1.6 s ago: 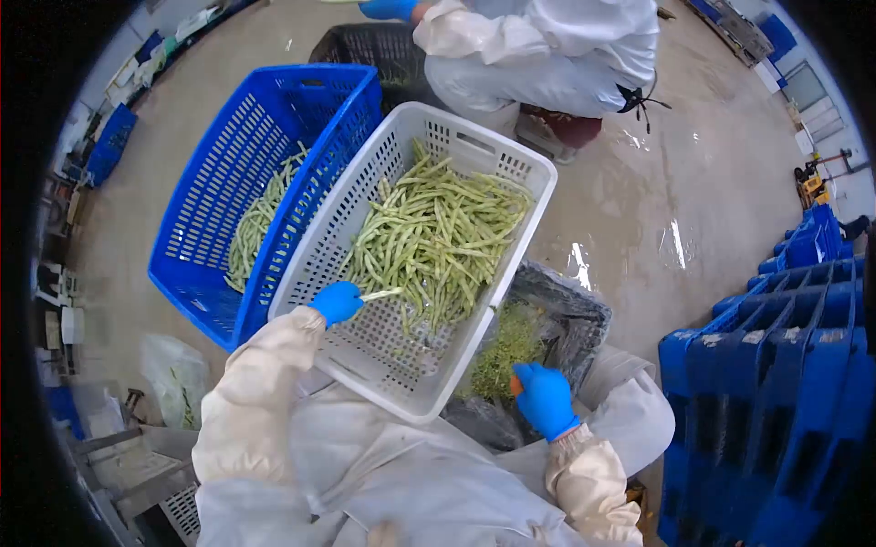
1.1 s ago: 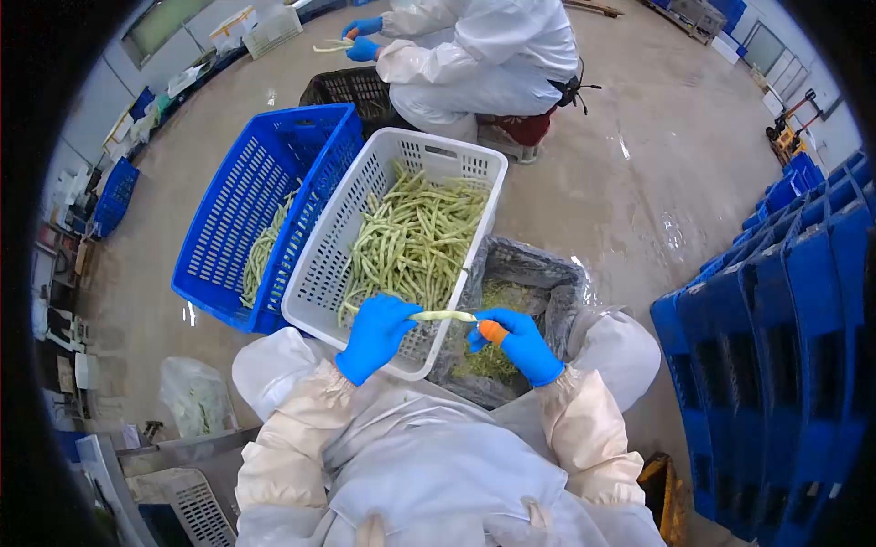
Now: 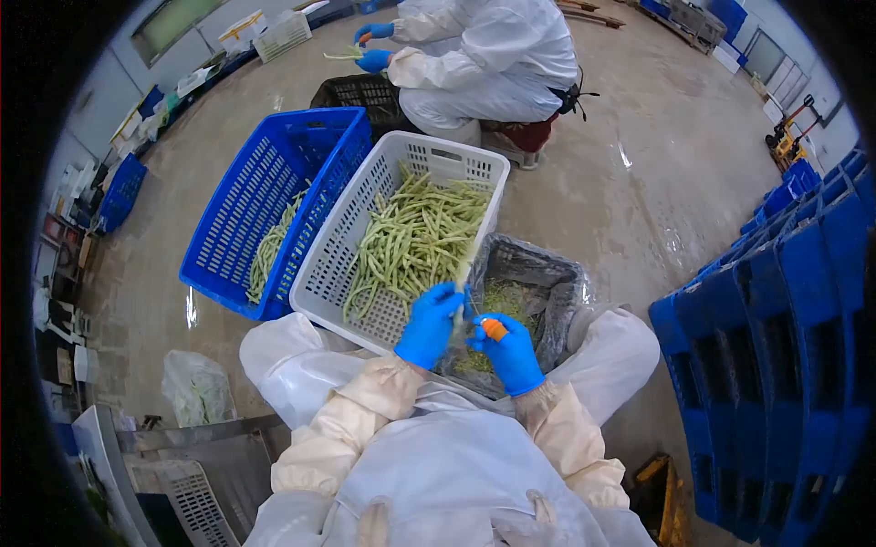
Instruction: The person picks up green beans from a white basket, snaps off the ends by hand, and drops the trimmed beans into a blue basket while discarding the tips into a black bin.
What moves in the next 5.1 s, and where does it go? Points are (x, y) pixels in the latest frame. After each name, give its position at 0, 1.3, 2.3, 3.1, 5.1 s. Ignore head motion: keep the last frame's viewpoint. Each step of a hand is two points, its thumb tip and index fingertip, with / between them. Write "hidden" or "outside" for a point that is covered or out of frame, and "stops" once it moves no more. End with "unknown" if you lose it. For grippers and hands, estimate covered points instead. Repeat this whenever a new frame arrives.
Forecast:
pale green bean: (461, 284) (493, 269) (427, 281) (457, 262) hidden
left hand: (455, 294)/(460, 287) (475, 285)/(480, 279) (416, 266)/(424, 264) (444, 277)/(442, 269) (383, 272)/(391, 271)
right hand: (491, 321)/(481, 321) (461, 340)/(460, 328) (457, 340)/(459, 328) (455, 330)/(455, 322) (472, 310)/(470, 300)

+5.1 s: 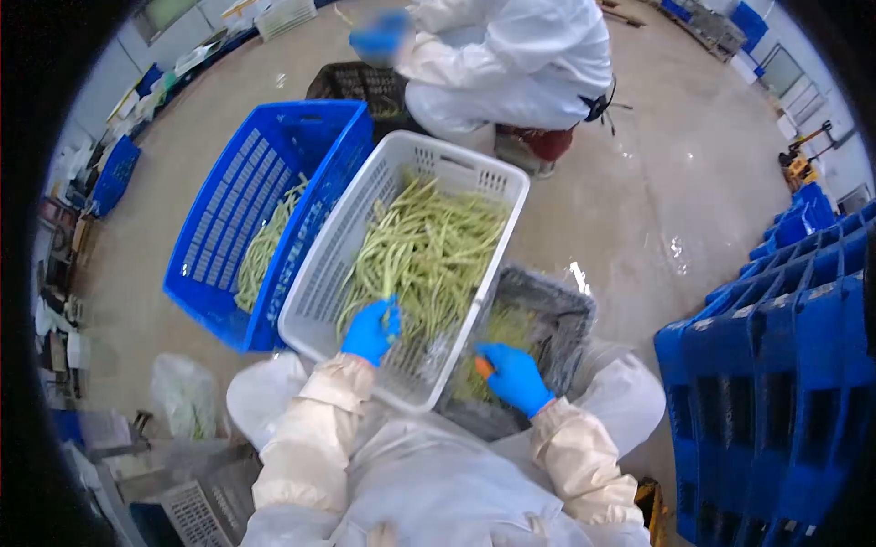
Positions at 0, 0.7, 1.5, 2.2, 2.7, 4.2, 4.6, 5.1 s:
long green bean: (387, 294) (450, 323) (455, 382) (460, 371) (215, 225) hidden hidden hidden
curved green bean: hidden hidden hidden hidden hidden (437, 319) (449, 328) (455, 353)
left hand: (381, 306)/(391, 304) (449, 330)/(457, 321) (437, 388)/(451, 379) (445, 377)/(449, 370) (221, 247)/(219, 248) (457, 338)/(453, 337) (451, 330)/(452, 331) (448, 358)/(449, 365)
right hand: (481, 365)/(479, 353) (478, 389)/(478, 376) (515, 376)/(510, 360) (510, 367)/(501, 366) (530, 359)/(534, 354) (484, 375)/(483, 359) (473, 393)/(471, 385) (528, 358)/(530, 341)

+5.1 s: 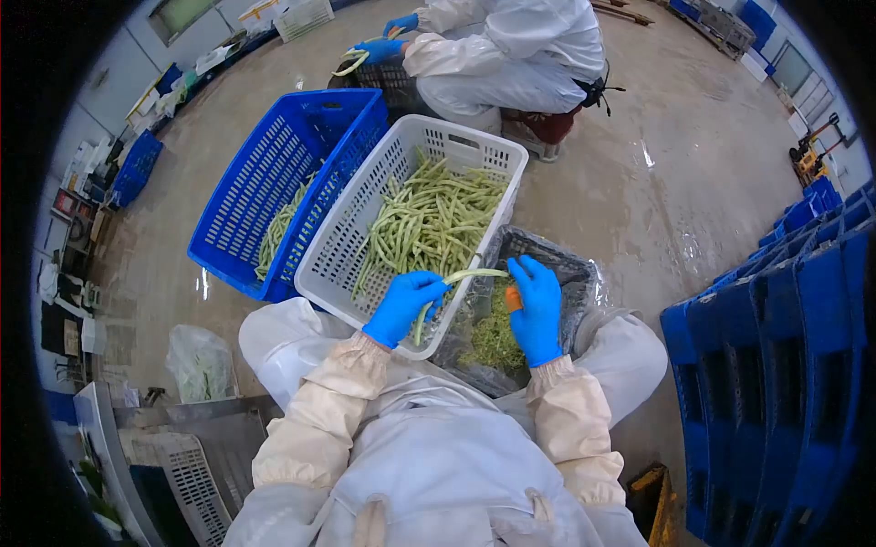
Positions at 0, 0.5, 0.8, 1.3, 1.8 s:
curved green bean: (449, 280) (455, 300) (406, 288) hidden hidden
left hand: (443, 286)/(445, 295) (445, 308)/(447, 303) (411, 269)/(419, 276) (359, 251)/(356, 248) (379, 240)/(373, 240)
right hand: (518, 287)/(518, 268) (502, 297)/(500, 287) (485, 305)/(481, 302) (511, 302)/(511, 288) (491, 293)/(491, 283)

